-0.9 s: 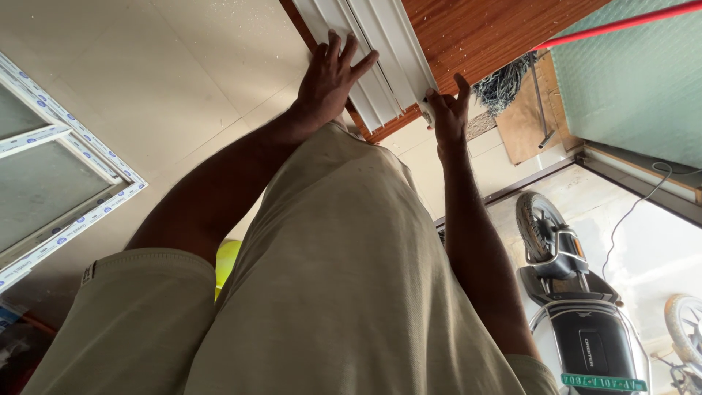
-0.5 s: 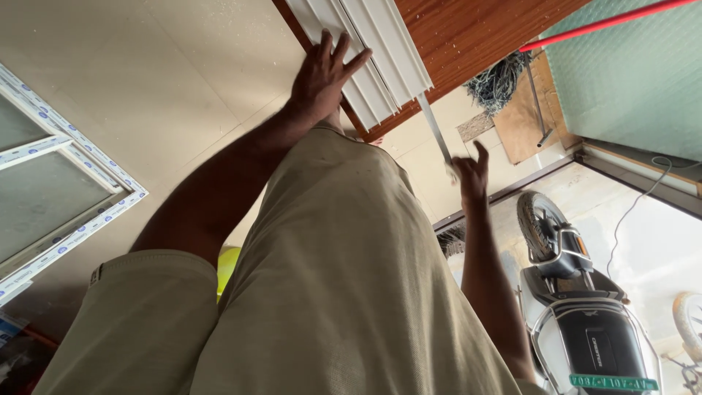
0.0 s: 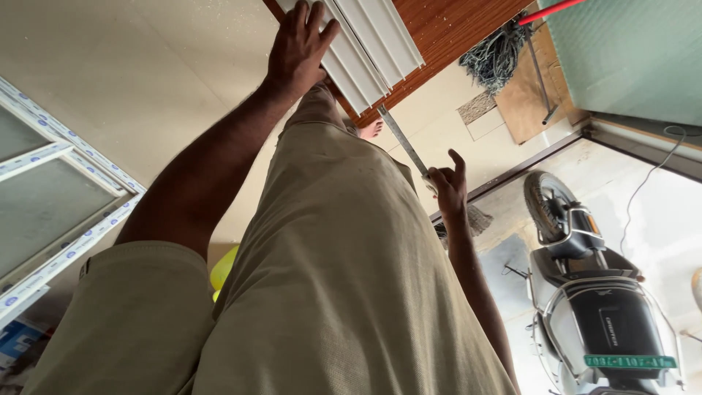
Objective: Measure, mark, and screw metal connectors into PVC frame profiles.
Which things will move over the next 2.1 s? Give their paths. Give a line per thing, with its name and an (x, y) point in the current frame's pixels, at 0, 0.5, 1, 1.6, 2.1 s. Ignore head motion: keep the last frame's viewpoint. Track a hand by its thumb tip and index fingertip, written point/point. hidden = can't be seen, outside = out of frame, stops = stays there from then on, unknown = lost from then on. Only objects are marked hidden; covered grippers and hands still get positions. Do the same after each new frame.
tape measure with metal blade: (429, 182) (426, 181) (430, 179) (408, 152) (391, 124)
left hand: (316, 68)/(330, 20) (322, 67)/(335, 18) (320, 62)/(332, 24) (317, 62)/(332, 26) (316, 46)/(336, 24)
right hand: (432, 171)/(451, 152) (430, 169)/(447, 150) (434, 168)/(450, 150) (409, 141)/(427, 121) (386, 107)/(420, 84)

